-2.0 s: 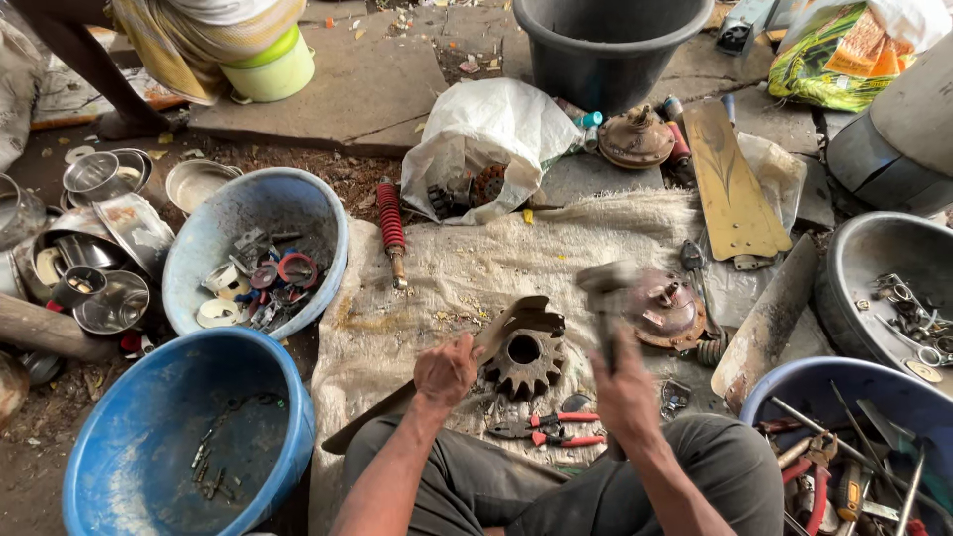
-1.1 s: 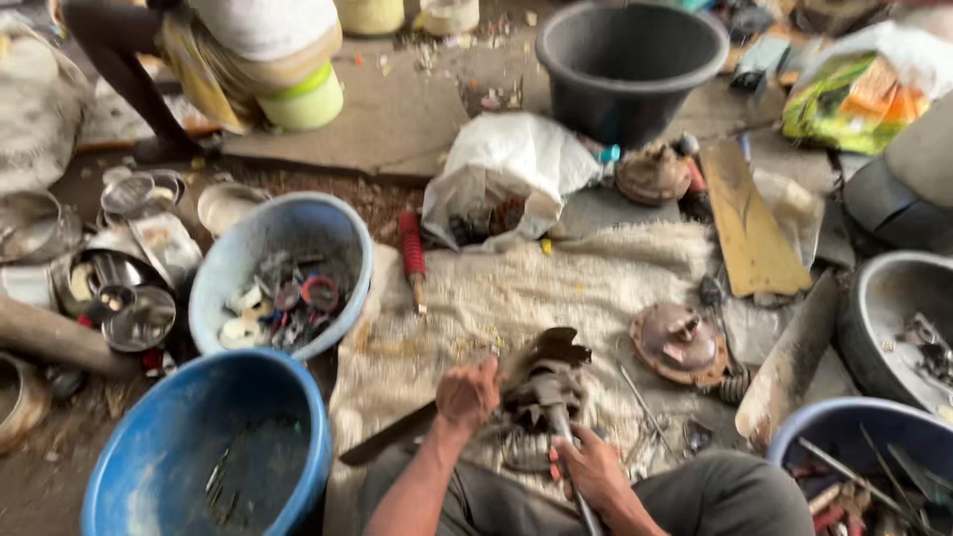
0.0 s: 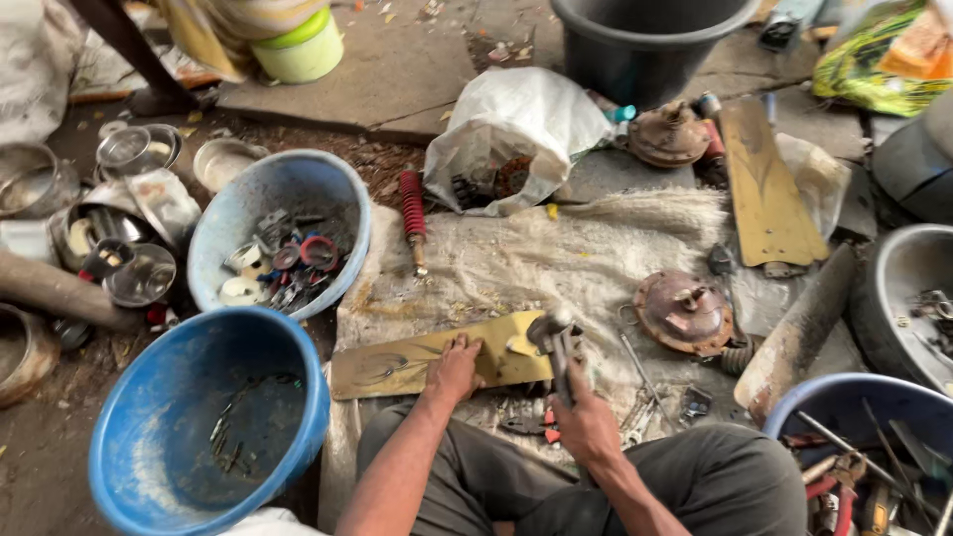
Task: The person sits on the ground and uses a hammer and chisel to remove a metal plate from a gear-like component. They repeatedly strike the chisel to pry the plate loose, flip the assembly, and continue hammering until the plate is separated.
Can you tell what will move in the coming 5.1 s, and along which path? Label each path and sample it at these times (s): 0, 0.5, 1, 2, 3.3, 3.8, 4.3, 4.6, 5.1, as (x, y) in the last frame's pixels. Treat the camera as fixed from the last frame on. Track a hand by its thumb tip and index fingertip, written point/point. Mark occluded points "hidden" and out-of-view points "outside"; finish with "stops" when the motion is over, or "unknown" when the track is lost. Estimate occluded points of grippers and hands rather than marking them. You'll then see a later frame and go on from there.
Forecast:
yellow metal fan blade: (439, 359) (441, 350) (446, 362) (448, 336) (446, 320) (447, 318) (458, 319) stops
ball-peen hammer: (564, 380) (559, 372) (571, 373) (610, 392) (605, 420) (577, 395) stops
left hand: (480, 386)/(478, 339) (484, 390)/(481, 343) (490, 386)/(485, 342) (487, 343)/(483, 334) (525, 329)/(501, 295) (524, 325)/(502, 301) (454, 377)/(449, 377) (452, 372)/(447, 378) (466, 369)/(464, 371)
right hand: (555, 401)/(571, 362) (555, 386)/(577, 349) (568, 378)/(582, 347) (605, 394)/(617, 371) (590, 418)/(608, 401) (561, 410)/(592, 383) stops

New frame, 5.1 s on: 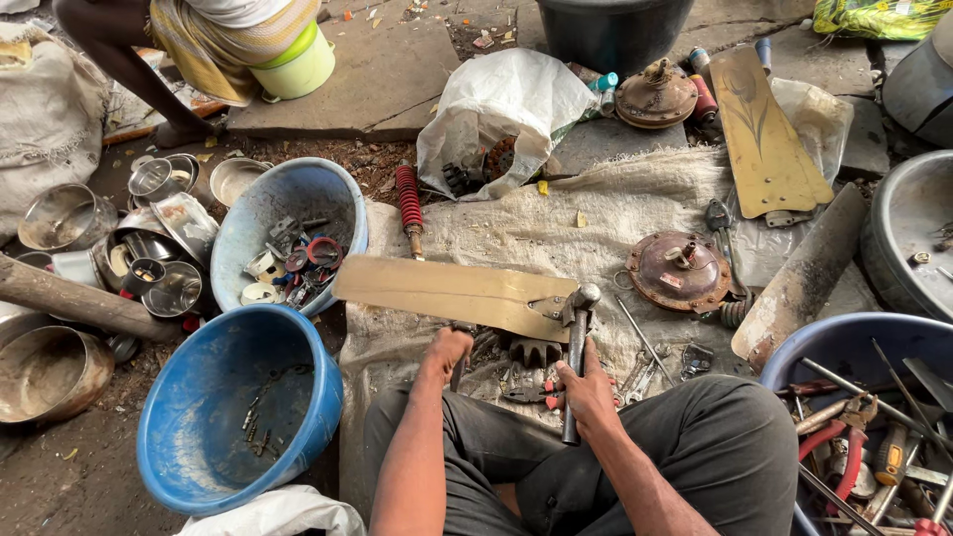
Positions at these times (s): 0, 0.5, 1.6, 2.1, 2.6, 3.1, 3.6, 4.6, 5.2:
yellow metal fan blade: (459, 293) (451, 276) (460, 261) (461, 261) (464, 270) stops
ball-peen hammer: (576, 353) (573, 362) (566, 354) (565, 353) (582, 350) (589, 291) (583, 306) (590, 325) (603, 332)
steel chisel: (457, 369) (462, 323) (512, 252) (516, 262) (534, 273) (529, 283) (536, 285) (544, 289) (547, 306)
left hand: (471, 342)/(471, 345) (486, 307)/(479, 307) (538, 235)/(528, 247) (542, 249)/(531, 261) (555, 261)/(544, 272) (550, 272)/(547, 276) (556, 276)/(550, 274) (562, 281)/(557, 280) (565, 285)/(563, 290)
right hand: (559, 365)/(592, 339) (558, 370)/(590, 343) (547, 367)/(581, 340) (545, 366)/(580, 339) (569, 357)/(600, 335) (581, 321)/(598, 276) (579, 335)/(593, 298) (585, 345)/(600, 316) (600, 348)/(611, 324)

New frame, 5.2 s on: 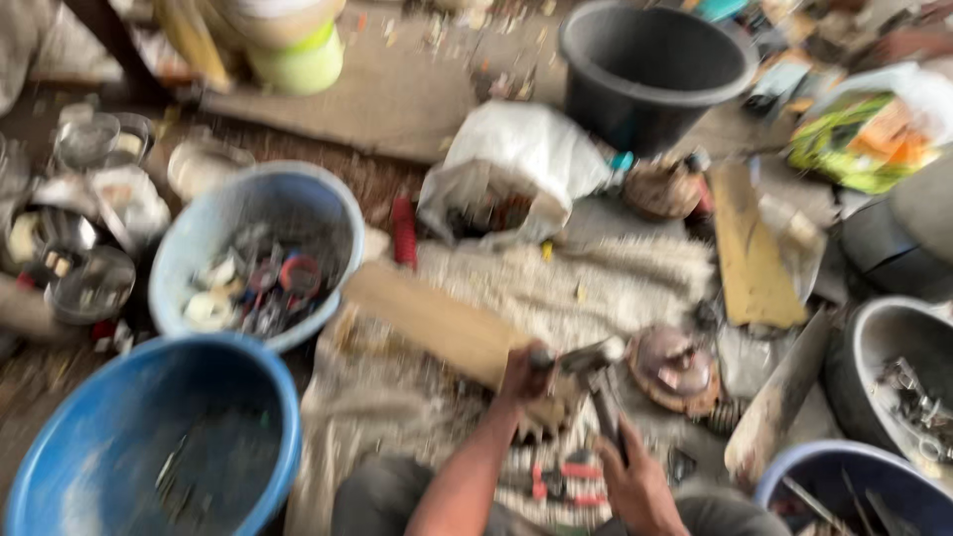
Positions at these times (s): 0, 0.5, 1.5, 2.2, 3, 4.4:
yellow metal fan blade: (450, 333) (450, 333) (467, 328) (477, 312) stops
ball-peen hammer: (606, 412) (588, 435) (611, 421) (608, 420) (643, 411) (586, 441)
steel chisel: (538, 366) (521, 347) (539, 340) (543, 341) (568, 374) (531, 333)
left hand: (559, 347)/(556, 352) (546, 338)/(537, 345) (570, 329)/(556, 344) (569, 335)/(563, 337) (591, 366)/(585, 368) (554, 336)/(553, 337)
right hand: (604, 432)/(612, 403) (577, 444)/(587, 426) (605, 426)/(603, 411) (603, 428)/(607, 411) (646, 448)/(660, 412) (574, 452)/(586, 433)

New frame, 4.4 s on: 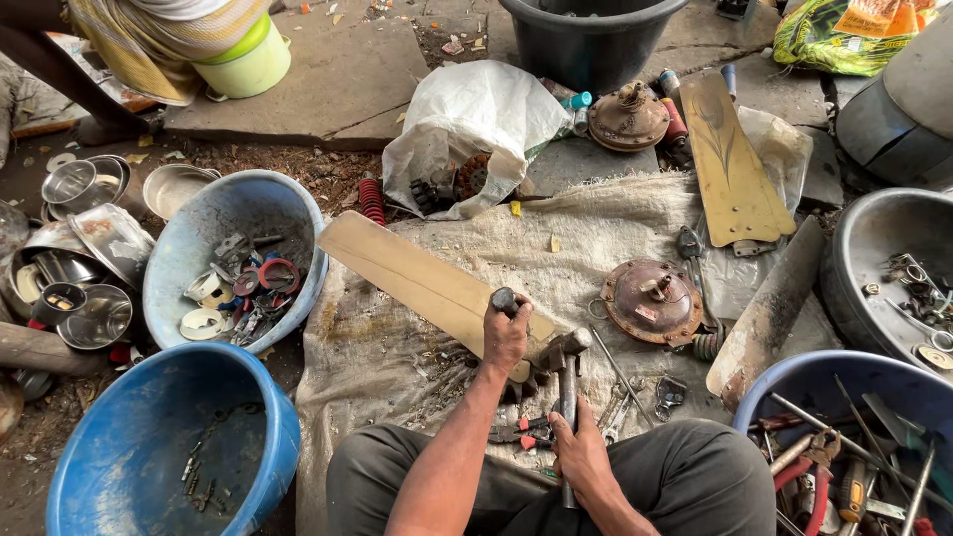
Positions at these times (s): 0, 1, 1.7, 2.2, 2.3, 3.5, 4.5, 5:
yellow metal fan blade: (441, 290) (441, 290) (441, 290) (441, 290) (441, 290) (446, 309) (432, 314) (434, 309)
ball-peen hammer: (567, 404) (645, 373) (586, 401) (566, 404) (565, 401) (573, 397) (559, 410) (558, 406)
steel chisel: (505, 305) (536, 325) (487, 318) (480, 329) (481, 332) (514, 373) (476, 346) (495, 342)
left hand: (528, 305)/(528, 307) (551, 325)/(547, 315) (516, 317)/(511, 321) (502, 326)/(501, 328) (503, 333)/(501, 328) (516, 387)/(516, 368) (503, 330)/(498, 344) (523, 331)/(516, 343)
right hand: (553, 416)/(569, 396) (618, 403)/(632, 378) (576, 413)/(582, 394) (555, 422)/(571, 396) (554, 420)/(570, 394) (560, 413)/(568, 387) (549, 433)/(572, 398) (550, 433)/(570, 395)

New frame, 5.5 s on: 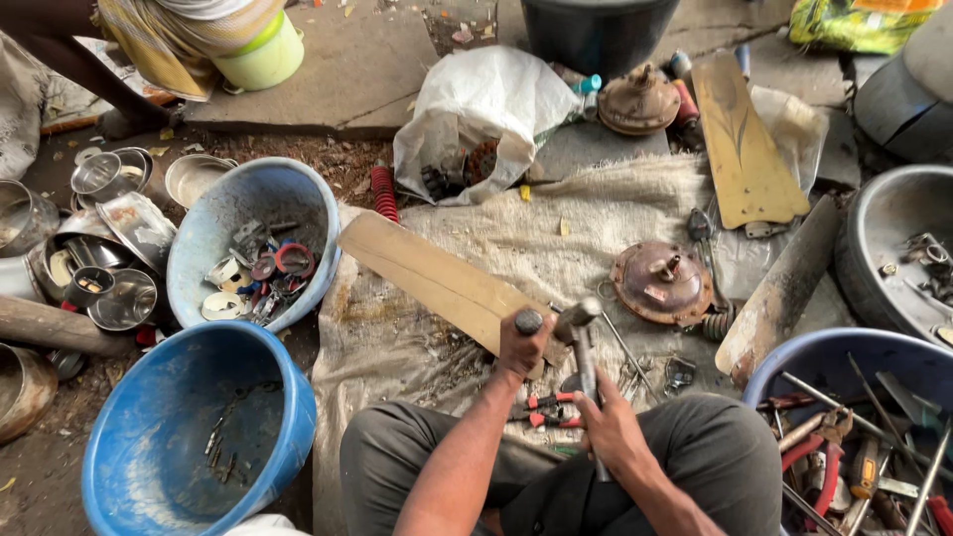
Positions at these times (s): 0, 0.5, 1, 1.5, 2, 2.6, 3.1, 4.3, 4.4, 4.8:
yellow metal fan blade: (448, 286) (448, 286) (448, 286) (448, 286) (448, 286) (448, 286) (448, 286) (430, 348) stops
ball-peen hammer: (587, 375) (604, 368) (811, 376) (852, 462) (616, 361) (596, 378) (603, 375) (605, 374) (608, 364) (564, 355)
steel chisel: (527, 328) (547, 330) (557, 335) (554, 336) (497, 310) (450, 333) hidden hidden hidden hidden
left hand: (550, 315)/(544, 327) (565, 329)/(559, 329) (574, 333)/(564, 334) (573, 336)/(564, 340) (523, 300)/(520, 312) (464, 331)/(454, 329) (473, 351)/(466, 315) (500, 323)/(462, 321) stops
right hand: (578, 390)/(591, 357) (618, 392)/(633, 353) (667, 399)/(680, 359) (676, 424)/(708, 372) (612, 373)/(613, 380) (578, 380)/(579, 388) (587, 371)/(587, 382) (592, 370)/(590, 377) (596, 368)/(598, 369) (560, 374)/(570, 377)

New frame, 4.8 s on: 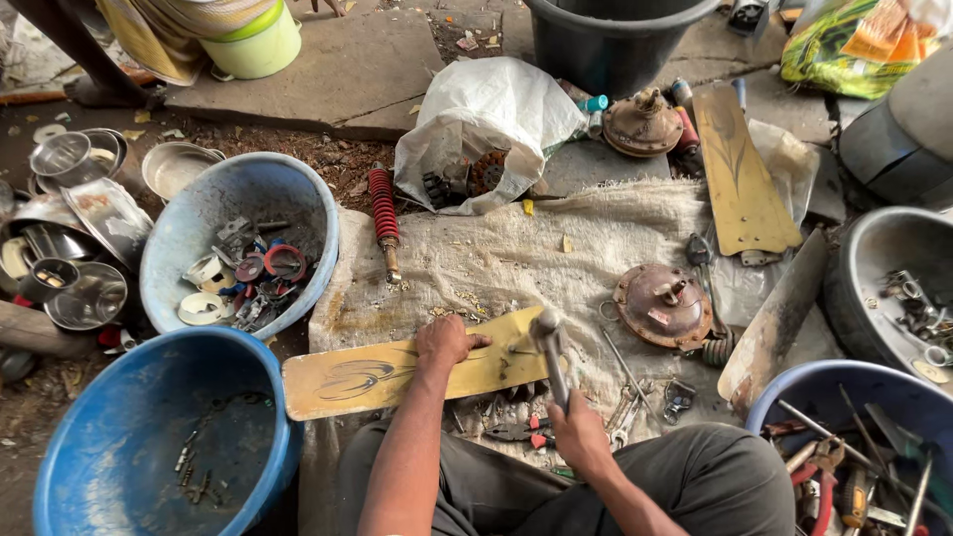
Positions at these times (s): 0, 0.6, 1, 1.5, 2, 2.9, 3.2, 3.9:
ball-peen hammer: (558, 380) (711, 377) (780, 295) (641, 319) (569, 390) (616, 372) (617, 343) (704, 316)
right hand: (555, 399)/(563, 402) (594, 362)/(596, 359) (669, 375)/(652, 358) (630, 370)/(623, 385) (570, 403)/(569, 422) (572, 398)/(575, 396) (616, 386)/(603, 406) (683, 383)/(656, 399)

